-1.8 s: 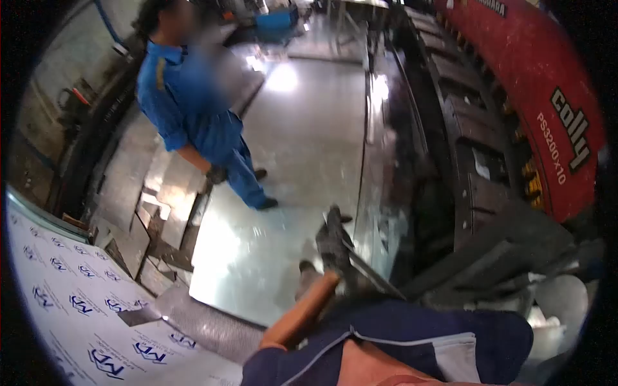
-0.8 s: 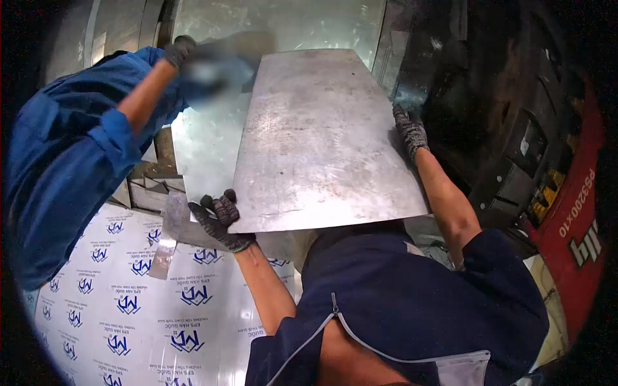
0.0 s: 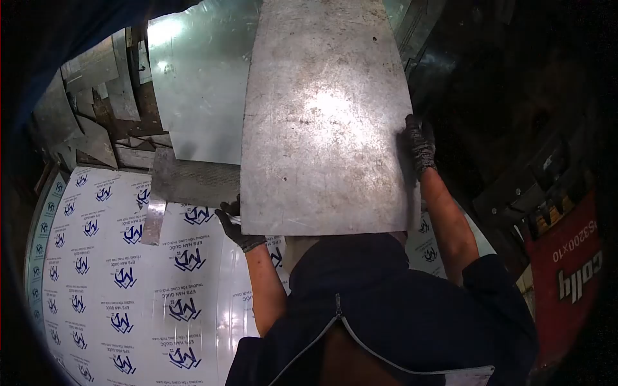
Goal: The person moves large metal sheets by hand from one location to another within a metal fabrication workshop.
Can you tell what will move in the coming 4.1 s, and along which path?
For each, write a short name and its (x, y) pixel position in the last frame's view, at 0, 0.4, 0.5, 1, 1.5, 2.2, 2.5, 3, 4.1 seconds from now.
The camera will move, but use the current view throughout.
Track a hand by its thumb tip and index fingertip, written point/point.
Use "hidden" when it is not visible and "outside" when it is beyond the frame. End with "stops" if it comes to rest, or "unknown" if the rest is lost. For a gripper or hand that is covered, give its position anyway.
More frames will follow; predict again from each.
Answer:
worn grey metal sheet: (326, 106) (330, 106) (330, 108) (338, 115) outside hidden hidden hidden outside
left hand: (216, 212)/(222, 205) (220, 207)/(225, 200) (219, 207)/(222, 201) (162, 217)/(174, 204) unknown
right hand: (407, 121)/(415, 121) (413, 123)/(411, 120) (415, 124)/(419, 122) (480, 156)/(465, 153) (537, 60)/(524, 51) (586, 132)/(586, 117) (486, 155)/(489, 137) (415, 162)/(425, 162) (575, 232)/(577, 192)

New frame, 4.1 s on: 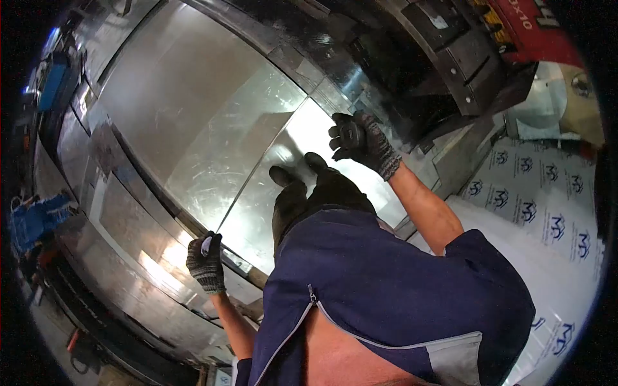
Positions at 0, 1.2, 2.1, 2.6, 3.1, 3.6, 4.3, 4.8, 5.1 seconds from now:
worn grey metal sheet: (270, 150) (277, 184) (277, 184) (277, 184) (277, 184) (277, 184) (277, 184) (243, 175) (250, 174)
white paper slip: (206, 245) (203, 203) (225, 154) (232, 157) (227, 158) (218, 147) (234, 153) (283, 99) (332, 79)
small dark tape measure: (350, 135) hidden hidden hidden (276, 132) (228, 161) (239, 168) (282, 125) (331, 100)
left hand: (218, 238)/(211, 236) (181, 187)/(200, 170) (189, 157)/(209, 132) (186, 171)/(214, 148) (187, 171)/(208, 151) (195, 163)/(221, 146) (200, 160)/(225, 139) (288, 199)/(273, 161) (292, 191)/(290, 164)
right hand: (358, 115)/(334, 119) (385, 110)/(377, 105) (243, 176)/(244, 158) (252, 157)/(253, 156) (264, 142)/(262, 117) (220, 192)/(216, 138) (235, 176)/(236, 136) (283, 130)/(279, 115) (336, 102)/(334, 84)

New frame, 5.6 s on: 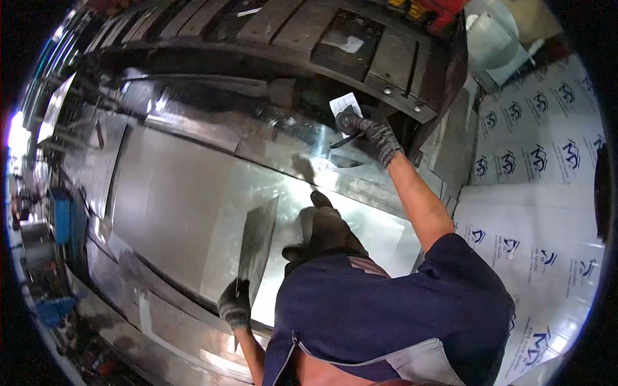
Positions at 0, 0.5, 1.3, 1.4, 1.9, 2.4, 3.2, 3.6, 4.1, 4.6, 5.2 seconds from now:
worn grey metal sheet: (255, 246) (264, 225) (251, 223) (245, 232) (195, 295) (182, 293) (254, 285) (253, 289) (252, 281) (247, 275) (251, 267)
white paper slip: (345, 108) (387, 65) stops
small dark tape measure: (346, 122) (385, 70) stops
left hand: (246, 284)/(237, 282) (248, 279)/(240, 283) (250, 277)/(242, 276) (251, 279)/(244, 277) (213, 322)/(209, 322) (168, 305)/(168, 304) (267, 321)/(269, 316) (261, 328)/(262, 323) (259, 322)/(263, 317) (254, 320)/(261, 313) (213, 287)/(216, 282)
right hand: (351, 118)/(347, 115) (386, 63)/(384, 65) (363, 90)/(362, 80) (323, 141)/(313, 125) (241, 205)/(234, 201) (180, 194)/(180, 188) (276, 221)/(283, 218) (296, 214)/(293, 216) (285, 216)/(284, 217) (280, 227)/(289, 223) (327, 234)/(328, 232)

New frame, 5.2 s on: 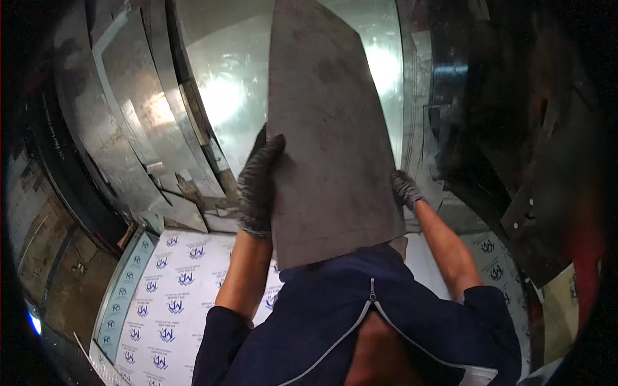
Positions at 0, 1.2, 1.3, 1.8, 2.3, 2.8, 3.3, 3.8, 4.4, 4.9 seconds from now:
worn grey metal sheet: (330, 140) (477, 147) (503, 144) (558, 126) (516, 109) (322, 110) (249, 122) (250, 86) (329, 45) outside
left hand: (277, 142)/(278, 123) (586, 147)/(580, 108) unknown
right hand: (393, 179)/(392, 173) (461, 175)/(451, 169) (489, 176)/(476, 166) (540, 165)/(545, 149) (531, 154)/(543, 143) (377, 159)/(380, 135) (315, 149)/(317, 126) (447, 74)/(446, 48) (447, 53)/(441, 29) (478, 25)/outside

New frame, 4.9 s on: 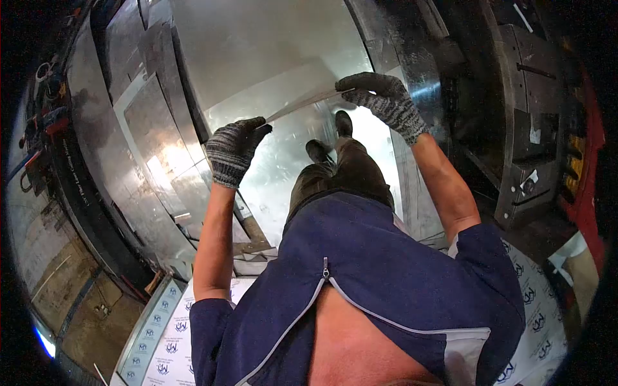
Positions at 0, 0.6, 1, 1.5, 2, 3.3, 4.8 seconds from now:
worn grey metal sheet: (295, 104) (319, 81) (323, 88) (320, 97) (299, 140) (278, 119) outside
left hand: (268, 129)/(261, 122) (270, 126)/(259, 117) (271, 128)/(262, 118) (275, 142)/(269, 129) (257, 169)/(259, 158) (219, 137)/(223, 141) (183, 162)/(195, 161)
right hand: (351, 98)/(342, 87) (354, 91)/(350, 80) (357, 92)/(352, 82) (363, 105)/(358, 97) (359, 134)/(356, 143) (340, 84)/(344, 88) (424, 132)/(421, 117)

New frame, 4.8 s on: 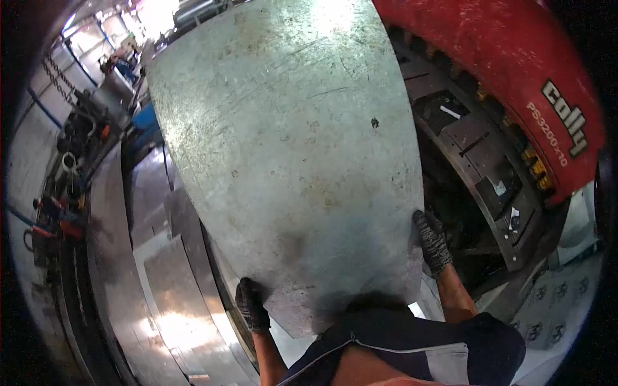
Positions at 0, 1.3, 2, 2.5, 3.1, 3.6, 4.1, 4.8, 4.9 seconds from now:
worn grey metal sheet: (299, 159) (350, 145) (428, 121) (439, 118) (415, 117) (403, 107) (400, 125) (393, 100) (398, 99)
left hand: (245, 283)/(254, 285) (275, 203)/(281, 209) (407, 134)/(412, 139) (427, 138)/(423, 126) (439, 146)/(441, 134) (361, 94)/(360, 82) (386, 112)/(387, 101) (355, 84)/(354, 78) (355, 82)/(356, 79)
right hand: (415, 217)/(411, 214) (416, 187)/(413, 191) (465, 123)/(471, 115) (473, 144)/(480, 139) (471, 145)/(478, 140) (449, 135)/(461, 138) stops

